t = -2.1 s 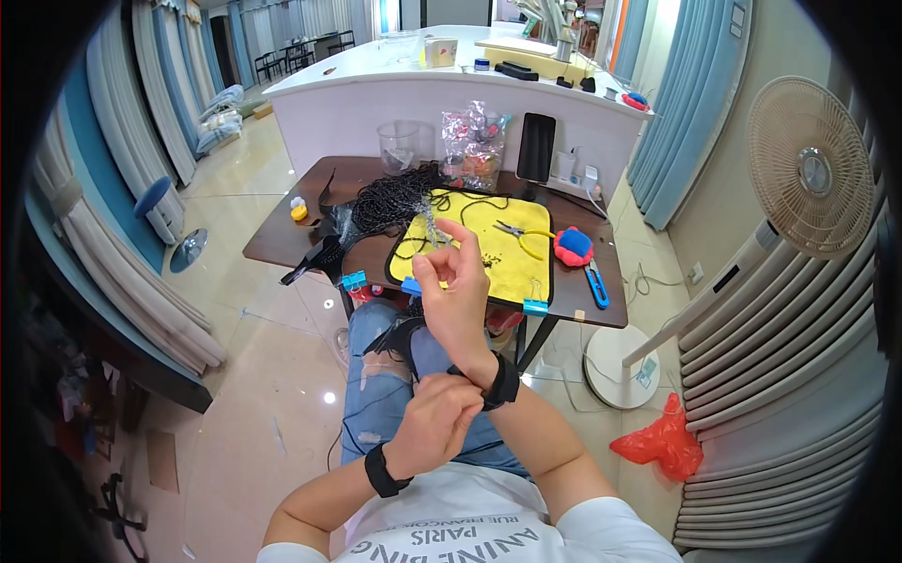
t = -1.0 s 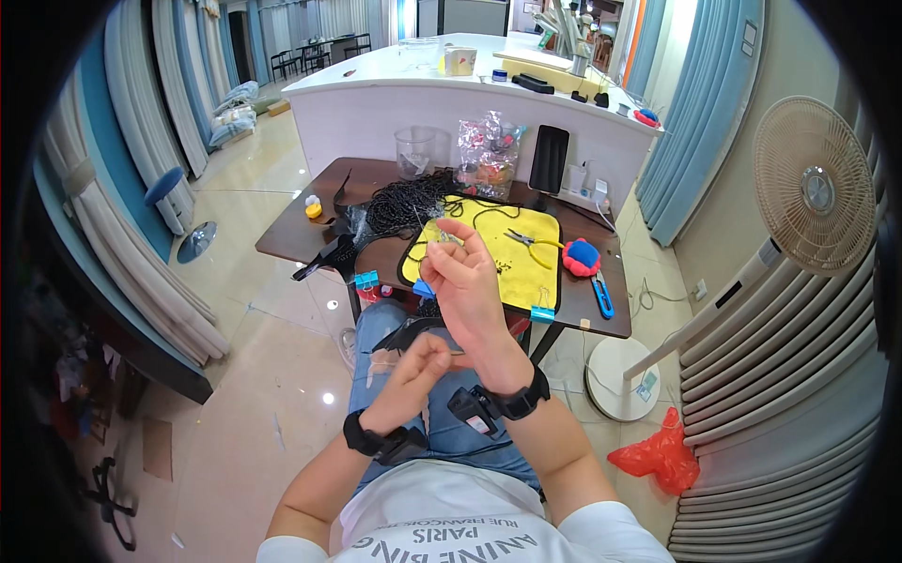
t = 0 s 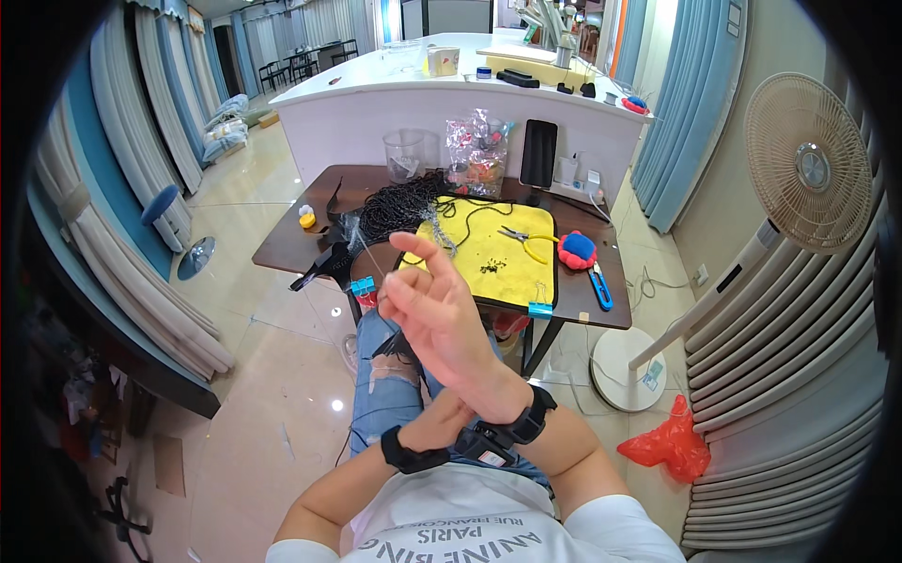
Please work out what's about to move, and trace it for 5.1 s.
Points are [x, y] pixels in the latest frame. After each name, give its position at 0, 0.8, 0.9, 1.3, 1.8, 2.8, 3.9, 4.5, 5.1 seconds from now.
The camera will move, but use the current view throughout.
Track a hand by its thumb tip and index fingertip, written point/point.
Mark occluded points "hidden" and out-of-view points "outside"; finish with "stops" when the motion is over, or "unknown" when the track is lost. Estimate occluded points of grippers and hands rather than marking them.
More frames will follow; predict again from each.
needle with black thread: [374, 263] [417, 313] [402, 299] [367, 262] [376, 254] [432, 272] [390, 364] [400, 364] [400, 366]
left hand: [477, 411]/[493, 384] [397, 313]/[406, 309] [385, 297]/[392, 295] [354, 265]/[360, 260] [367, 257]/[369, 257] [413, 280]/[422, 273] [378, 370]/[386, 368] [355, 345]/[361, 344] [391, 364]/[399, 366]
right hand: [393, 285]/[393, 241] [419, 327]/[424, 296] [417, 341]/[429, 309] [352, 404]/[349, 377] [355, 437]/[342, 413] [368, 430]/[370, 427] [405, 368]/[397, 340] [414, 382]/[408, 372] [410, 361]/[402, 345]

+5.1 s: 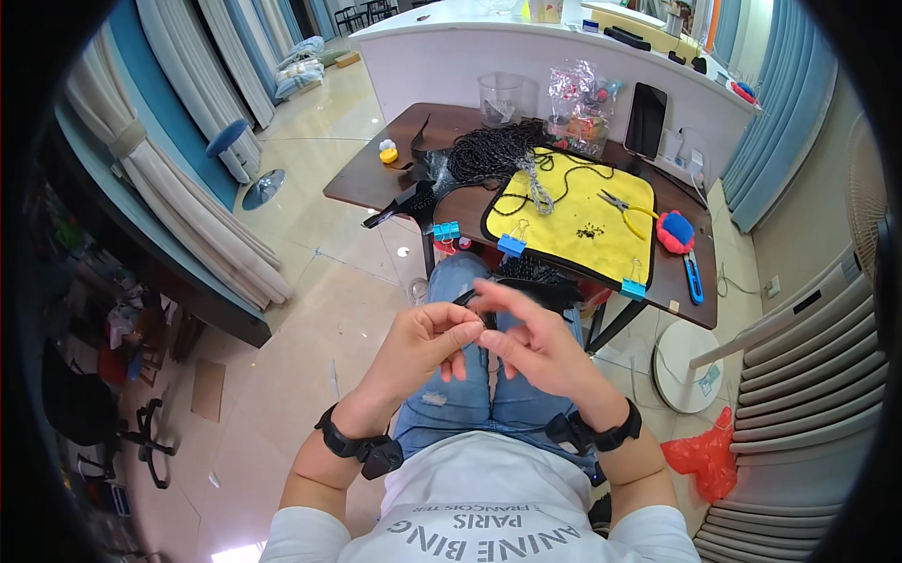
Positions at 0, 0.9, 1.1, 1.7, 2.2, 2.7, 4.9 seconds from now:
needle with black thread: [482, 329] [486, 332] [487, 328] [492, 331] [486, 316] [487, 329] [350, 299]
left hand: [473, 325]/[480, 328] [479, 351]/[487, 342] [468, 334]/[476, 323] [485, 337]/[492, 327] [474, 328]/[479, 316] [472, 332]/[477, 320] [272, 304]/[269, 308]
right hand: [496, 325]/[489, 306] [495, 323]/[502, 317] [498, 334]/[504, 328] [491, 316]/[502, 311] [500, 315]/[502, 309] [505, 339]/[498, 335] unknown

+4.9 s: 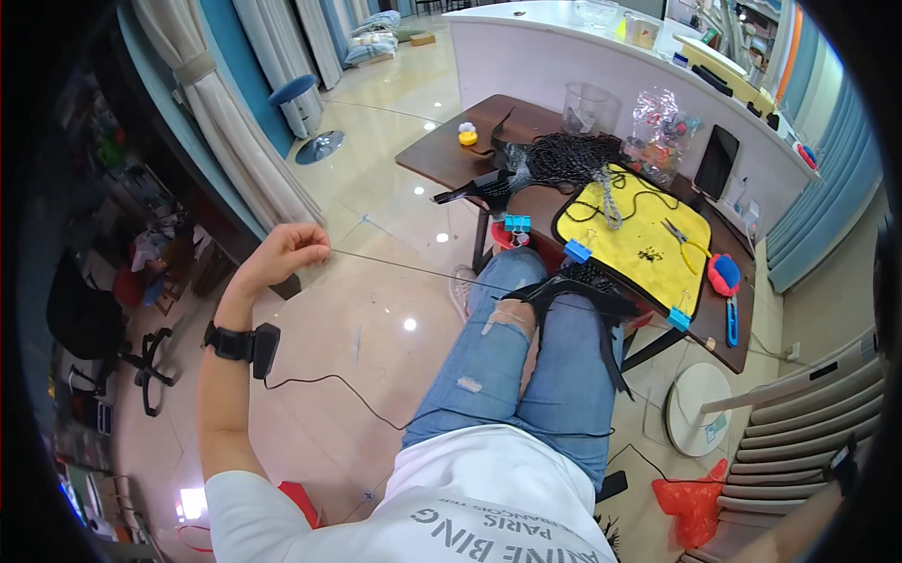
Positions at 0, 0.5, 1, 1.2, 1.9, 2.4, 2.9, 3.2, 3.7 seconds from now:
needle with black thread: [409, 267] [393, 304] [465, 352] [542, 386] [561, 381] [561, 372] [561, 372] [573, 365] hidden
left hand: [326, 257]/[321, 259] [265, 247]/[260, 245] [443, 343]/[442, 345] [528, 389]/[523, 389] [542, 380]/[543, 387] [549, 358]/[551, 368] [548, 356]/[544, 372] [553, 360]/[547, 367] [564, 49]/[561, 56]

